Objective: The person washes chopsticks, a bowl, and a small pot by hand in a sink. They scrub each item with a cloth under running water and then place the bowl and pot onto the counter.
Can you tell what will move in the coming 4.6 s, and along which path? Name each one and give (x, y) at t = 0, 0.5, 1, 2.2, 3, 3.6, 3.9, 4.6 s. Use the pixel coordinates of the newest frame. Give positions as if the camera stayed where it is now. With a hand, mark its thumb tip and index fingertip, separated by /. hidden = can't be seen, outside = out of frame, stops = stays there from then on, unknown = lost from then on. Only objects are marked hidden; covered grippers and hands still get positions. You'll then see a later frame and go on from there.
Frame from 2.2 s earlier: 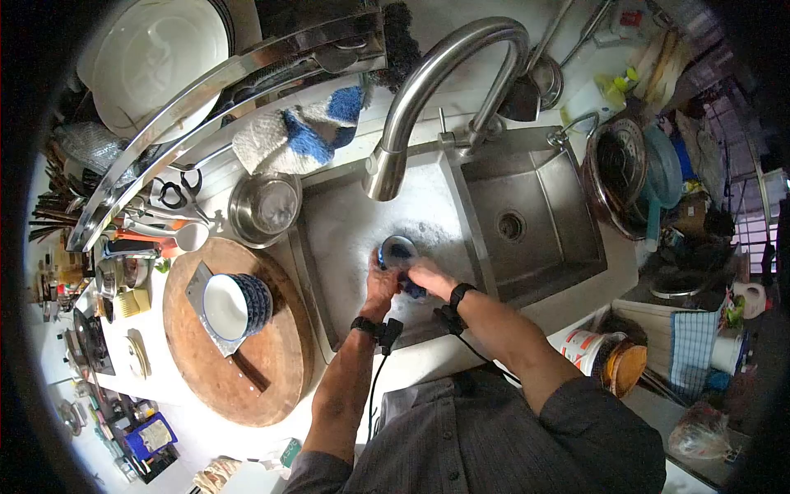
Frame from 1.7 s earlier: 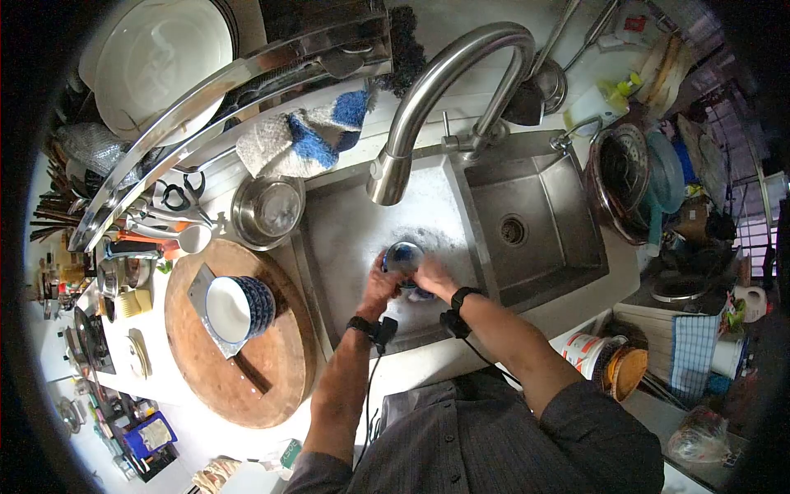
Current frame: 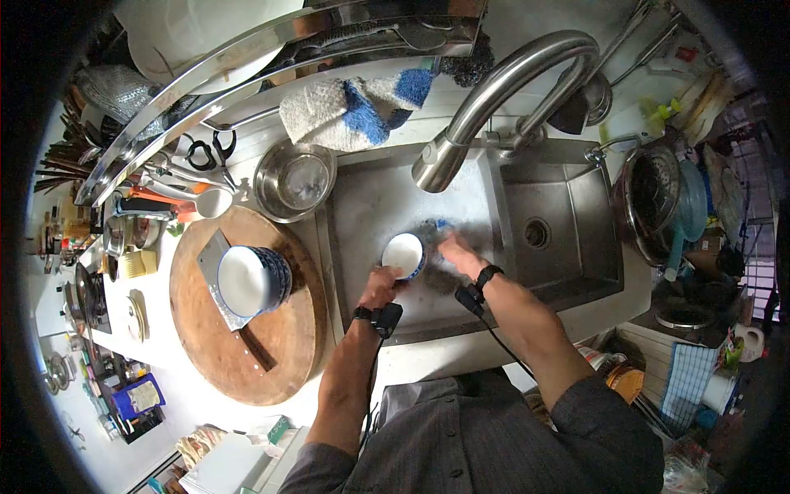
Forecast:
blue and white ceramic bowl: (404, 256) (405, 245) (418, 237) (430, 262) (431, 254) (425, 250) (414, 250) (419, 245)
blue and white dishcloth: (439, 231) (404, 239) (434, 260) (446, 246) (448, 273) (432, 239) (417, 234) (430, 279)
left hand: (400, 267)/(404, 268) (406, 249)/(413, 246) (429, 258)/(431, 256) (423, 259)/(427, 259) (416, 263)/(418, 256) (433, 257)/(428, 248) (425, 258)/(427, 251) (418, 245)/(421, 243)
right hand: (440, 242)/(444, 231) (409, 255)/(406, 235) (437, 226)/(427, 236) (445, 251)/(449, 246) (448, 254)/(453, 252) (436, 260)/(439, 242) (423, 248)/(420, 234) (439, 247)/(447, 245)

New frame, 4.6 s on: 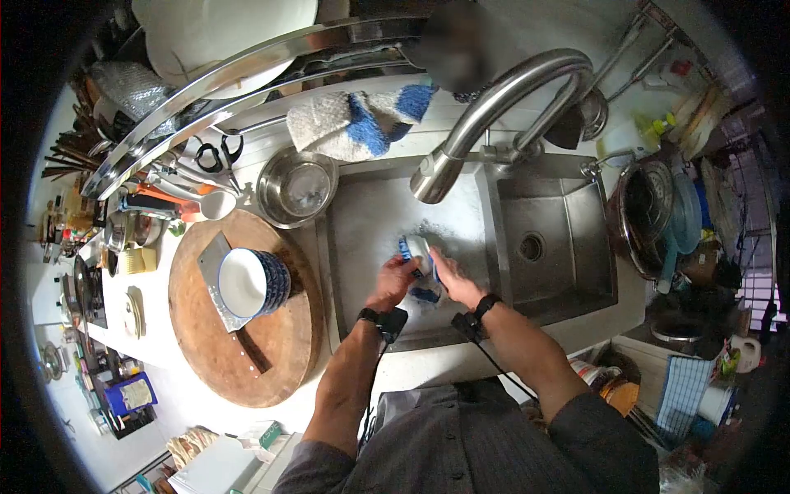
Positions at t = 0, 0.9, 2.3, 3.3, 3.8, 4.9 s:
blue and white ceramic bowl: (416, 256) (413, 243) (362, 270) (238, 283) stops
blue and white dishcloth: (426, 289) (428, 271) (404, 274) (415, 264) (419, 259) (391, 242)
left hand: (414, 255)/(418, 253) (407, 270)/(398, 256) (400, 287)/(400, 277) (382, 286)/(385, 276) (379, 296)/(379, 288) (309, 204)/(328, 203)
right hand: (435, 258)/(443, 256) (419, 250)/(426, 249) (395, 272)/(382, 249) (277, 268)/(288, 256) (424, 228)/(446, 226) (418, 258)/(420, 246)

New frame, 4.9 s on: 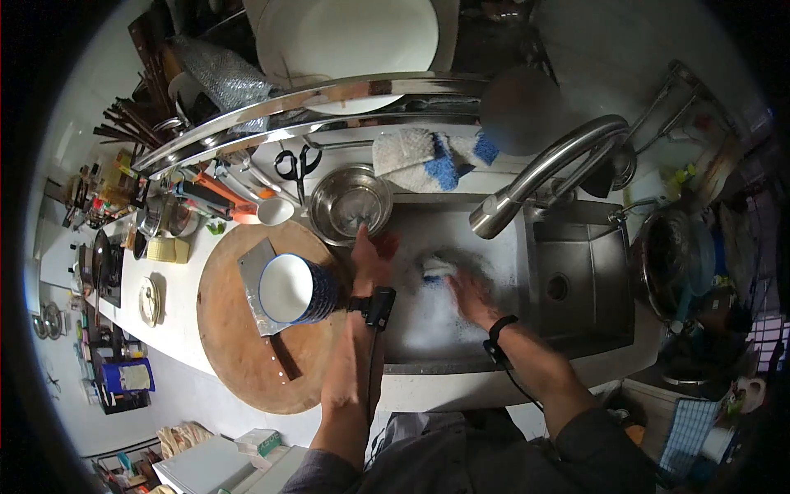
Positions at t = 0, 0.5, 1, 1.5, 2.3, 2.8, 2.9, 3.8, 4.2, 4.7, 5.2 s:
small stainless steel pot: (351, 204) (431, 248) (452, 284) (453, 282) (453, 275) (448, 272) (447, 272) (447, 278) (461, 298) (459, 296) (465, 291)
blue and white dishcloth: (436, 270) (481, 309) (475, 287) (471, 309) (482, 291) (476, 276) (473, 284) (466, 322) (466, 263) (457, 263) (457, 283)
left hand: (363, 225)/(380, 227) (422, 273)/(417, 263) (435, 300)/(427, 295) (433, 284)/(441, 293) (460, 313)/(451, 295) (437, 295)/(430, 277) (439, 291)/(427, 276) (437, 300)/(420, 277) (439, 316)/(441, 308) (440, 316)/(441, 300) (443, 283)/(445, 286)
right hand: (457, 289)/(459, 277) (481, 316)/(482, 316) (468, 304)/(468, 286) (442, 308)/(442, 304) (469, 296)/(467, 293) (466, 290)/(473, 290) (460, 302)/(463, 300) (460, 302)/(459, 304) (467, 270)/(470, 259) (453, 293)/(443, 279) (442, 298)/(437, 293)

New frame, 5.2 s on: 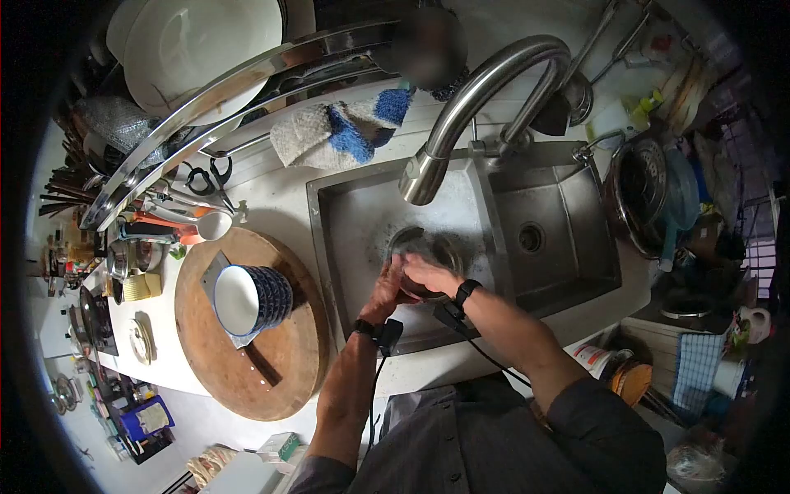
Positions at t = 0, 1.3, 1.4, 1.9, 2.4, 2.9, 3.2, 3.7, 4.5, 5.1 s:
blue and white dishcloth: (416, 253) (434, 236) (429, 238) (434, 241) (417, 265) (451, 216) (454, 242) (460, 255) (416, 245) (441, 285)
left hand: (398, 257)/(405, 259) (407, 269)/(411, 261) (403, 259)/(414, 261) (392, 262)/(405, 260) (385, 260)/(402, 262) (420, 275)/(396, 254) (429, 288)/(405, 267) (416, 291)/(411, 291) (422, 286)/(426, 277) (405, 263)/(413, 252)
right hand: (406, 271)/(401, 266) (425, 258)/(418, 249) (416, 258)/(408, 248) (435, 270)/(432, 265) (412, 277)/(403, 269) (453, 220)/(448, 209) (455, 250)/(459, 240) (458, 261)/(460, 266) (416, 253)/(414, 237) (446, 246)/(433, 253)

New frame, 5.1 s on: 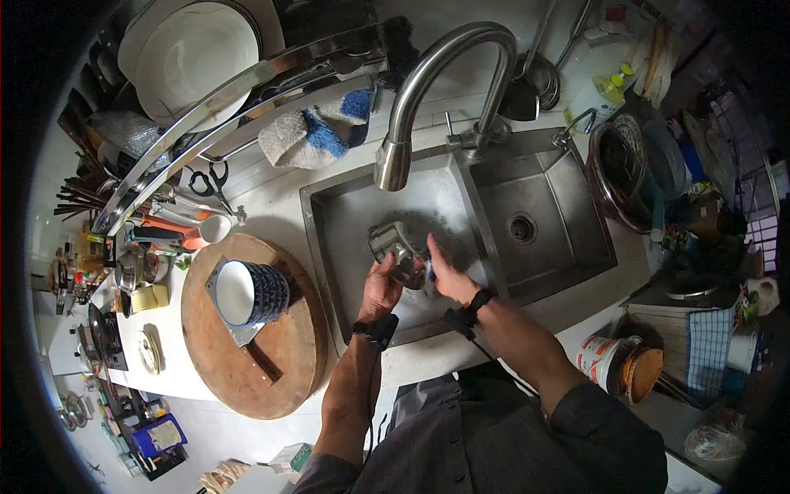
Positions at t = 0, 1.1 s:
blue and white dishcloth: (431, 275) (390, 241)
left hand: (391, 253)/(399, 243) (407, 259)/(412, 253)
right hand: (431, 236)/(422, 246) (402, 231)/(394, 237)

